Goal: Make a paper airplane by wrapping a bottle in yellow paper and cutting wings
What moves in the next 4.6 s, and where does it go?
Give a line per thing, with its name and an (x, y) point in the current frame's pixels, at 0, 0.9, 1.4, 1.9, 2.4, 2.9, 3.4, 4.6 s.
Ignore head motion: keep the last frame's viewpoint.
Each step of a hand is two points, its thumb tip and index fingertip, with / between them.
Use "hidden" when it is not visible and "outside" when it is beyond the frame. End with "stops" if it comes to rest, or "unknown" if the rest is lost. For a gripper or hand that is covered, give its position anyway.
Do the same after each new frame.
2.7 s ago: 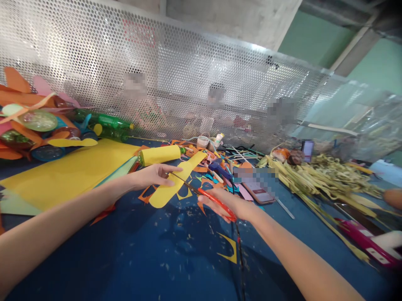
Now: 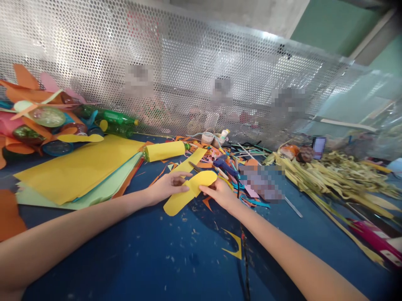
rounded yellow paper wing cutout: (190, 190) (193, 184) (192, 185) (189, 196) (187, 194) (176, 173) (150, 169) (140, 171)
left hand: (190, 189)/(193, 177) (189, 182)/(184, 180) (189, 181)/(185, 180) (190, 189)/(188, 189) (190, 195)/(192, 186) (168, 175)/(176, 164) (148, 166)/(158, 157) (175, 179)/(181, 171)
right hand: (199, 186)/(198, 181) (200, 182)/(202, 183) (203, 178)/(204, 182) (195, 193)/(194, 188) (193, 195)/(190, 187) (196, 189)/(197, 194) (195, 190)/(197, 195) (211, 179)/(211, 172)

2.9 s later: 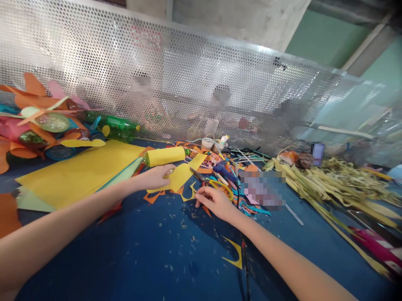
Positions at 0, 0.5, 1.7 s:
rounded yellow paper wing cutout: (176, 179) (150, 174) (141, 177)
left hand: (168, 181)/(176, 169) (148, 172)/(158, 163) (175, 185)/(180, 177)
right hand: (195, 195)/(196, 200) (195, 196)/(196, 201) (211, 185)/(211, 178)

